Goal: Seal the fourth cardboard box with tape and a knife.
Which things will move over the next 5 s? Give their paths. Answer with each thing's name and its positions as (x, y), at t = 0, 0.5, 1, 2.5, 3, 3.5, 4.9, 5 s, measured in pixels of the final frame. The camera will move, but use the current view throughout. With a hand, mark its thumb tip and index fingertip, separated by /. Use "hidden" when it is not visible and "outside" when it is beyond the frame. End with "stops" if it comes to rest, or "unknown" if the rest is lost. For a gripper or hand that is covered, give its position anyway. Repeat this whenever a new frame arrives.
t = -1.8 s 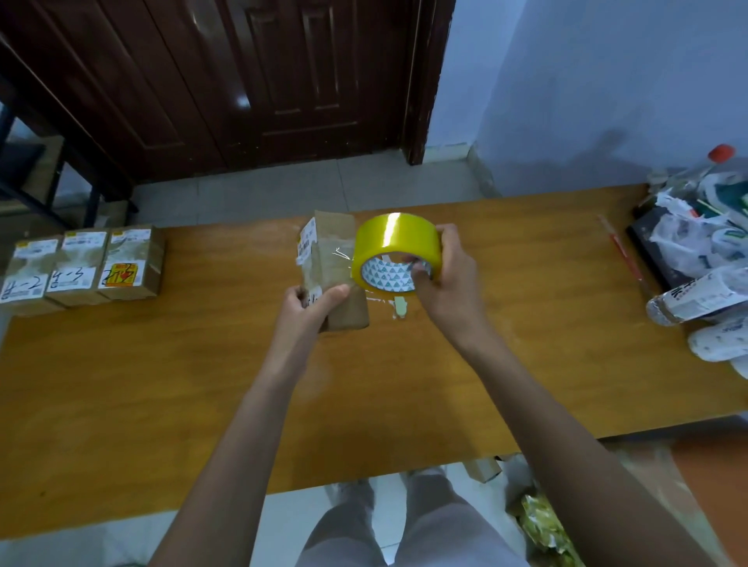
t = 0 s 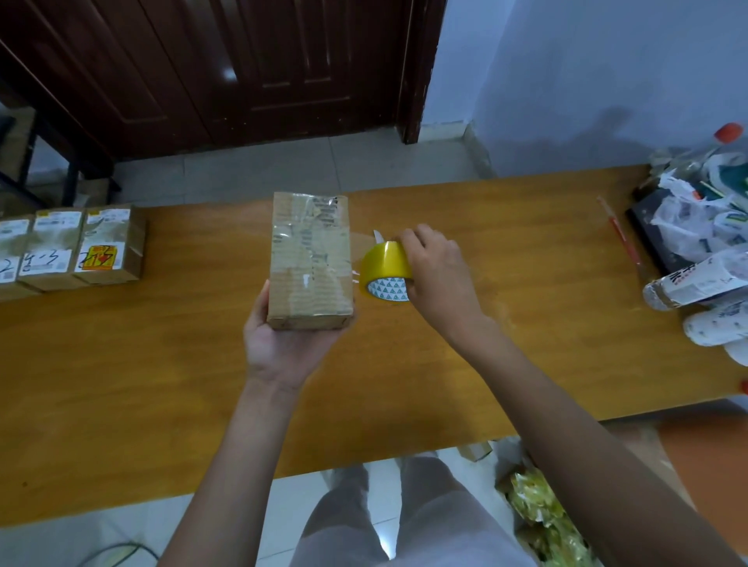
cardboard box with white label: hidden (336, 332) (336, 345) (317, 338) stops
yellow tape roll: (388, 271) (404, 322) (399, 332) (447, 306) (414, 308) stops
knife with pale green handle: (379, 238) (379, 238) (379, 238) (379, 238) (380, 244) (373, 216) (346, 335) (347, 340)
right hand: (420, 270)/(404, 242) (431, 323)/(413, 300) (423, 334)/(406, 309) (471, 309)/(456, 280) (381, 261)/(398, 261) (382, 248)/(392, 247) (346, 357)/(355, 359) (345, 360)/(355, 360)

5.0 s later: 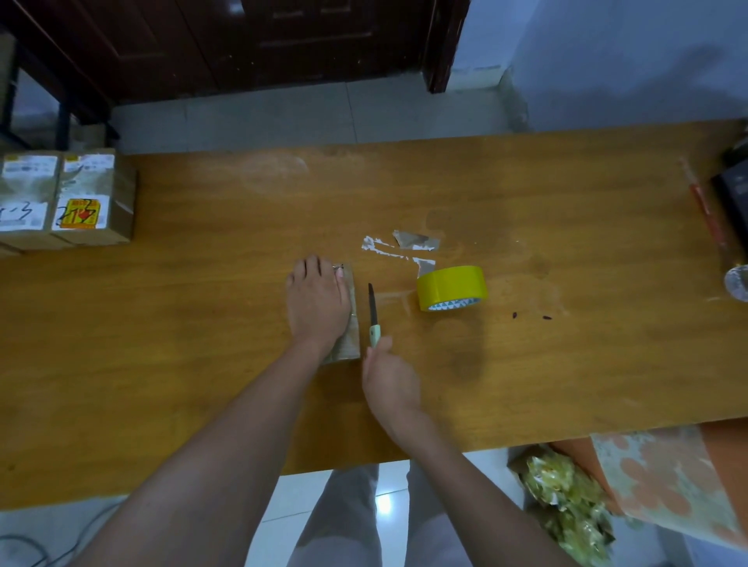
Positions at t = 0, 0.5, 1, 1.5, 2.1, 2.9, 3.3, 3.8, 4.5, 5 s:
cardboard box with white label: (335, 314) (336, 312) (322, 312) (320, 310) (320, 311) (318, 312) (320, 311) (346, 280) (386, 238) (408, 253)
knife with pale green handle: (374, 325) (370, 326) (375, 260) (368, 236) (372, 239) (372, 239) (372, 239) (372, 239) hidden hidden
left hand: (333, 271)/(324, 276) (333, 271)/(325, 275) (302, 265)/(308, 270) (300, 265)/(308, 269) (300, 265)/(308, 270) (301, 265)/(307, 270) (302, 264)/(308, 269) (345, 259)/(331, 263) (356, 207)/(379, 243) (394, 220)/(381, 247)
right hand: (368, 345)/(379, 344) (367, 346)/(375, 353) (369, 280)/(375, 284) (374, 258)/(386, 235) (342, 264)/(359, 263) (342, 287)/(333, 314) (338, 286)/(332, 312) (367, 265)/(365, 266) (407, 215)/(408, 227) (413, 218)/(436, 237)

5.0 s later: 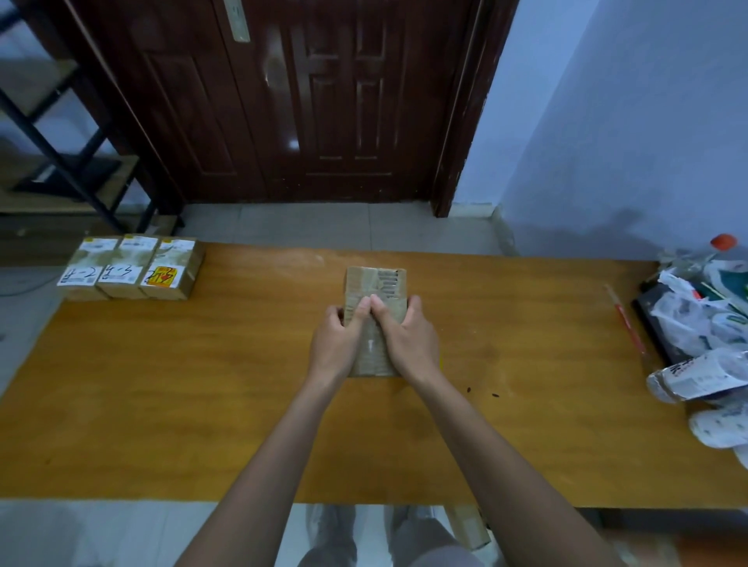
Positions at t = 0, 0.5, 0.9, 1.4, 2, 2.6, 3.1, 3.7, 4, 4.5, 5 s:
cardboard box with white label: (374, 320) (371, 323) (367, 326) (367, 323) (375, 304) (378, 305) (374, 312) (352, 317) (349, 343) (172, 367) outside
left hand: (364, 297)/(358, 315) (362, 302)/(363, 314) (330, 301)/(365, 309) (339, 307)/(371, 311) (342, 294)/(363, 293) (372, 290)/(367, 299) (345, 285)/(369, 310) (319, 286)/(354, 306) (326, 347)/(323, 343) (124, 375)/(140, 361) outside
right hand: (373, 296)/(392, 312) (364, 322)/(383, 318) (395, 303)/(388, 321) (399, 297)/(374, 303) (363, 302)/(381, 296) (372, 293)/(367, 301) (396, 290)/(371, 313) (367, 321)/(376, 312) (364, 349)/(374, 333) (172, 374)/(205, 348) outside/(40, 334)

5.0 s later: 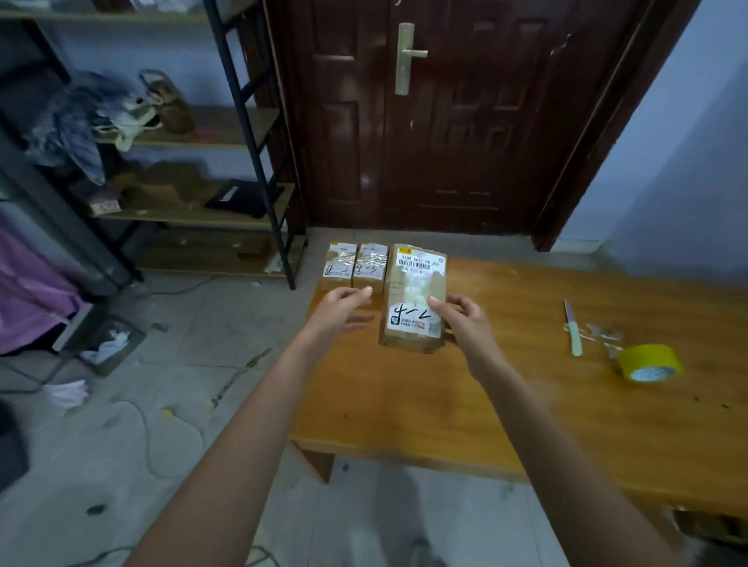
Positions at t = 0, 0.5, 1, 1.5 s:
cardboard box with white label: (414, 298) (425, 245) (445, 261) (439, 276)
left hand: (372, 288)/(369, 294) (327, 241)/(327, 246) (332, 254)/(327, 253) (338, 262)/(332, 264)
right hand: (429, 300)/(435, 298) (433, 243)/(440, 245) (451, 259)/(457, 261) (447, 277)/(450, 277)

